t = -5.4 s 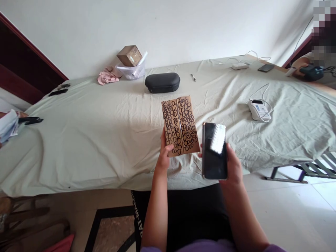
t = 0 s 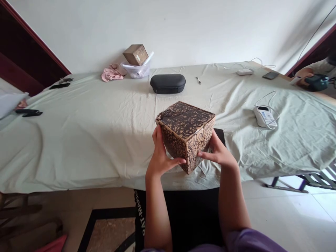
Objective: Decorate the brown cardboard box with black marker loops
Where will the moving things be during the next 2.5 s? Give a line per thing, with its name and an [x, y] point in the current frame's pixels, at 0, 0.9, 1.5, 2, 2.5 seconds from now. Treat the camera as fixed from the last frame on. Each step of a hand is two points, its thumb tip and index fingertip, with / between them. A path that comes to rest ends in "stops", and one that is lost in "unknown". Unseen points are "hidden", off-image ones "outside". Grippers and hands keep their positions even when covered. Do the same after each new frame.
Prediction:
brown cardboard box with black loops: [186, 134] [173, 140] [171, 146] [176, 143] [176, 141]
right hand: [196, 154]/[200, 121] [181, 151]/[184, 124] [187, 123]/[189, 123] [189, 123]/[192, 118] [209, 123]/[202, 119]

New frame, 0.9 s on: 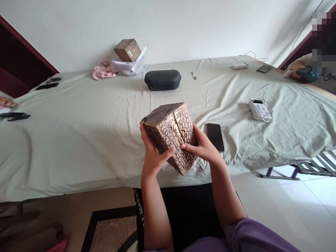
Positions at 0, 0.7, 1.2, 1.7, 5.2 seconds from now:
black marker: hidden hidden hidden [208, 121] [200, 116]
left hand: [175, 148]/[141, 123] [155, 146]/[141, 123] [160, 138]/[152, 119] [160, 135]/[152, 118] unknown
right hand: [180, 148]/[181, 121] [184, 119]/[186, 119] [186, 120]/[189, 114] [206, 119]/[199, 115] [201, 120]/[199, 115]

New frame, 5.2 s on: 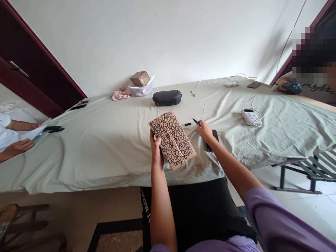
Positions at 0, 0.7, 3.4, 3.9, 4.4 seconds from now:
brown cardboard box with black loops: hidden [177, 141] [172, 139] [167, 140] [173, 132]
black marker: [198, 123] [189, 124] [191, 125] [191, 129] [196, 126]
right hand: [200, 127]/[198, 123] [187, 125]/[188, 125] [190, 114]/[191, 124] [178, 128]/[179, 128] [187, 126]/[183, 121]

